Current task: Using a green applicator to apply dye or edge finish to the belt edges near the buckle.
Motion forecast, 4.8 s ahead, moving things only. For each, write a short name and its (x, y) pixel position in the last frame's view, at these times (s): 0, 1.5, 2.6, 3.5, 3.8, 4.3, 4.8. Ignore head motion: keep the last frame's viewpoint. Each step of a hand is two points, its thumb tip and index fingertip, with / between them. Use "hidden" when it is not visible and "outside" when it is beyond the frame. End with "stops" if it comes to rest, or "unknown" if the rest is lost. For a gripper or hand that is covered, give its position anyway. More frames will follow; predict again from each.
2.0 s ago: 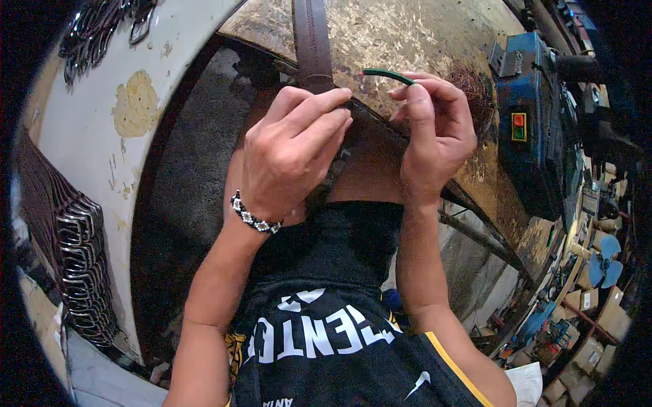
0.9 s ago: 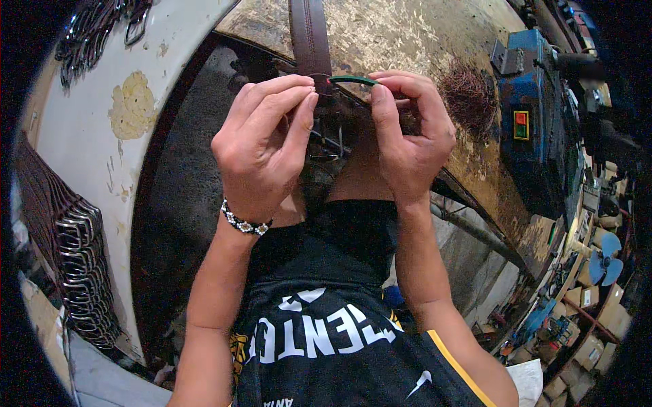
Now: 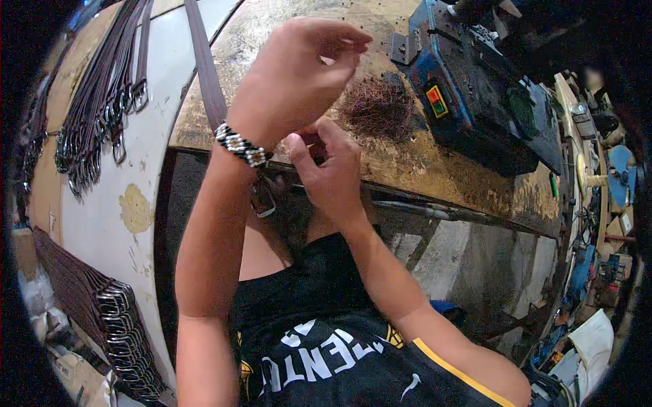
green stick applicator with glowing tip: hidden (255, 110) hidden hidden hidden hidden (176, 92)
brown leather belt with metal buckle: (206, 66) (167, 69) hidden hidden (47, 294) (73, 324) (65, 306)
left hand: (360, 58)/(363, 46) (256, 206)/(257, 169) (287, 313)/(284, 304) (208, 317)/(206, 294) (166, 338)/(165, 317) (118, 343)/(120, 319) (96, 333)/(95, 316)
right hand: (294, 136)/(299, 135) (267, 104)/(241, 108) unknown

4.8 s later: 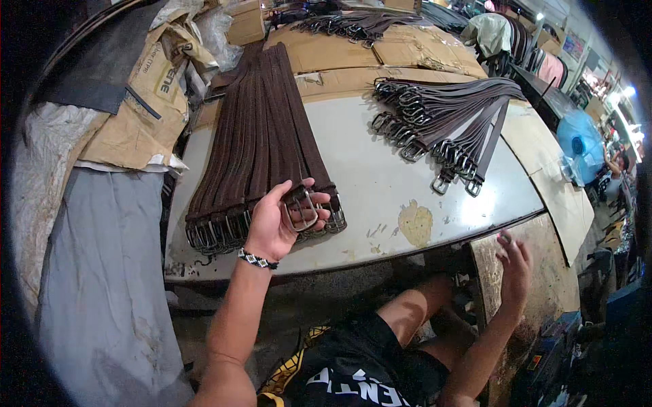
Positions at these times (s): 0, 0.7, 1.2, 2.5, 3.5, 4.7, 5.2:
green stick applicator with glowing tip: (506, 238) (494, 278) (496, 282) (493, 279) (485, 275) (493, 273) (515, 330)
brown leather belt with metal buckle: (284, 122) (296, 130) (297, 130) (299, 138) hidden hidden hidden
brown leather belt with metal buckle: (495, 135) (495, 135) (495, 135) (495, 135) (495, 135) (502, 142) (526, 225)
left hand: (285, 180)/(307, 182) (285, 187)/(304, 194) (291, 164)/(294, 169) (309, 199)/(309, 184) (428, 123)/(416, 126) (489, 174)/(479, 161) (485, 299)/(483, 283)
right hand: (513, 242)/(506, 239) (502, 282)/(499, 280) (503, 286)/(501, 283) (502, 283)/(498, 280) (494, 281)/(492, 279) (499, 281)/(495, 280) (517, 342)/(517, 339)

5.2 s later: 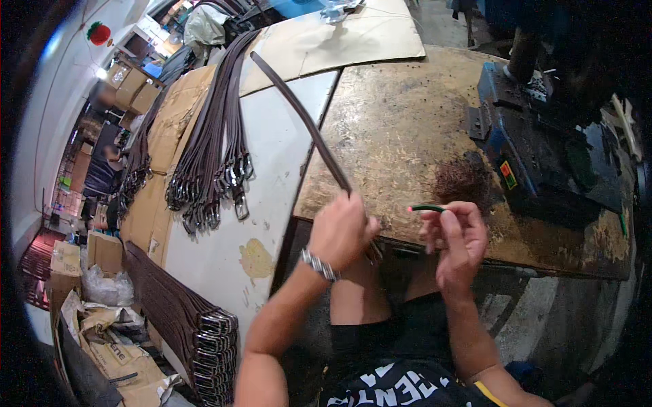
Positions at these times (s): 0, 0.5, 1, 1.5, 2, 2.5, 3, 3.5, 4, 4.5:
green stick applicator with glowing tip: (428, 208) (496, 230) (538, 225) (508, 250) (521, 273) (515, 251) (403, 217) (394, 222) stops
brown leather belt with metal buckle: (311, 127) (318, 144) (321, 154) (331, 150) (364, 186) stops
left hand: (374, 218)/(353, 213) (375, 254)/(357, 259) (349, 260)/(349, 269) (354, 214)/(356, 223) (348, 240)/(352, 242) (394, 268)/(395, 271) (374, 247)/(375, 246) (371, 237)/(369, 228) (365, 234)/(368, 234) (365, 233)/(368, 232)
right hand: (449, 210)/(446, 207) (513, 234)/(510, 232) (552, 234)/(549, 232) (522, 240)/(524, 239) (529, 258)/(529, 257) (525, 239)/(526, 238) (418, 217)/(420, 213) (409, 222)/(411, 219) stops

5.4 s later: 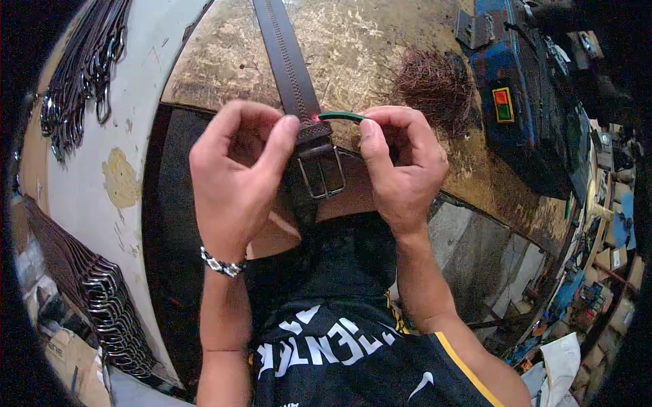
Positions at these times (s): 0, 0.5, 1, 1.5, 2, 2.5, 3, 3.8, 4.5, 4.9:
green stick applicator with glowing tip: (342, 115) (340, 114) (345, 126) (321, 143) (341, 125) (360, 109) (375, 95) (361, 122) (343, 135) (343, 136)
brown leather belt with metal buckle: (282, 51) (280, 52) (283, 57) (283, 63) (283, 63) (283, 63) (275, 36) (278, 48) (281, 56) (282, 57)
left hand: (294, 120)/(278, 123) (313, 142)/(284, 138) (289, 144)/(282, 137) (278, 167)/(274, 162) (277, 163)/(273, 158) (445, 4)/outside (313, 149)/(334, 132) (304, 153)/(307, 142) (302, 149)/(297, 144) (300, 147)/(298, 142)
right hand: (365, 123)/(371, 119) (364, 122)/(371, 118) (374, 128)/(376, 125) (347, 146)/(349, 138) unknown

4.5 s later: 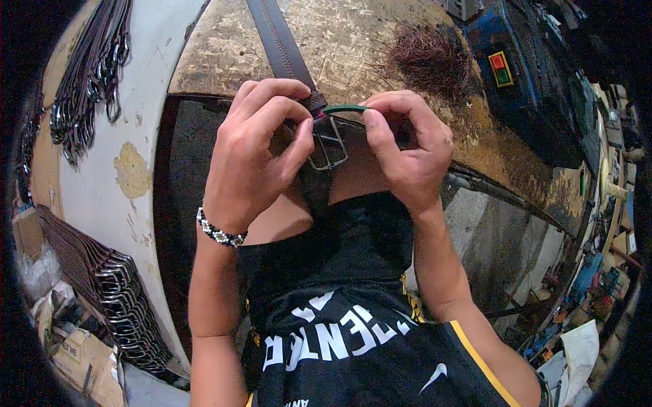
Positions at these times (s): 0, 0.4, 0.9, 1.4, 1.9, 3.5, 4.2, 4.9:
green stick applicator with glowing tip: (344, 107) (344, 108) (354, 100) (377, 79) (475, 184) (305, 96) (316, 105) (315, 117)
brown leather belt with metal buckle: (277, 39) (278, 39) (254, 6) (278, 26) (264, 24) (255, 55) stops
left hand: (304, 123)/(299, 117) (302, 120)/(300, 116) outside (333, 135)/(293, 150) (297, 139)/(313, 137) (281, 108)/(286, 115) (279, 126)/(284, 132) (280, 133)/(285, 141)
right hand: (370, 112)/(375, 110) (369, 111)/(374, 109) (380, 104)/(385, 101) (399, 92)/(402, 90) (499, 171)/(495, 167) (333, 92)/(335, 87) (341, 100)/(343, 95) (340, 114)/(341, 106)

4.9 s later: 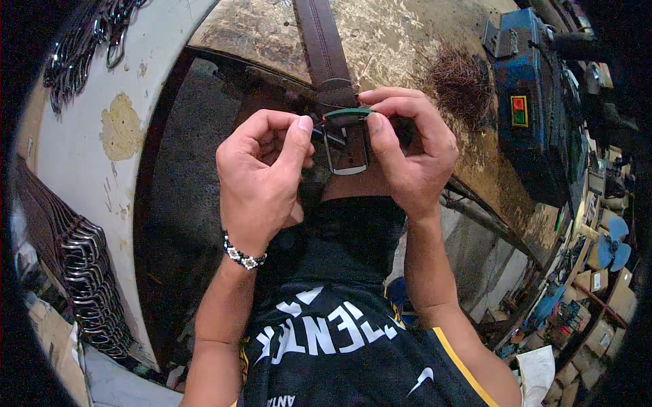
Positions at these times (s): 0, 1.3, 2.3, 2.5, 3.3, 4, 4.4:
green stick applicator with glowing tip: (348, 111) (340, 83) (339, 89) (338, 88) (376, 110) (391, 110) (427, 92)
left hand: (308, 119)/(308, 128) (317, 99)/(312, 103) (318, 98)/(315, 101) (319, 100)/(313, 104) (314, 122)/(311, 125) (517, 60)/(497, 50) (379, 37)/(373, 20)
right hand: (374, 115)/(379, 107) (369, 89)/(370, 84) (367, 92)/(368, 88) (366, 94)/(370, 89) (402, 114)/(404, 112) (399, 114)/(403, 110) (450, 105)/(447, 99)

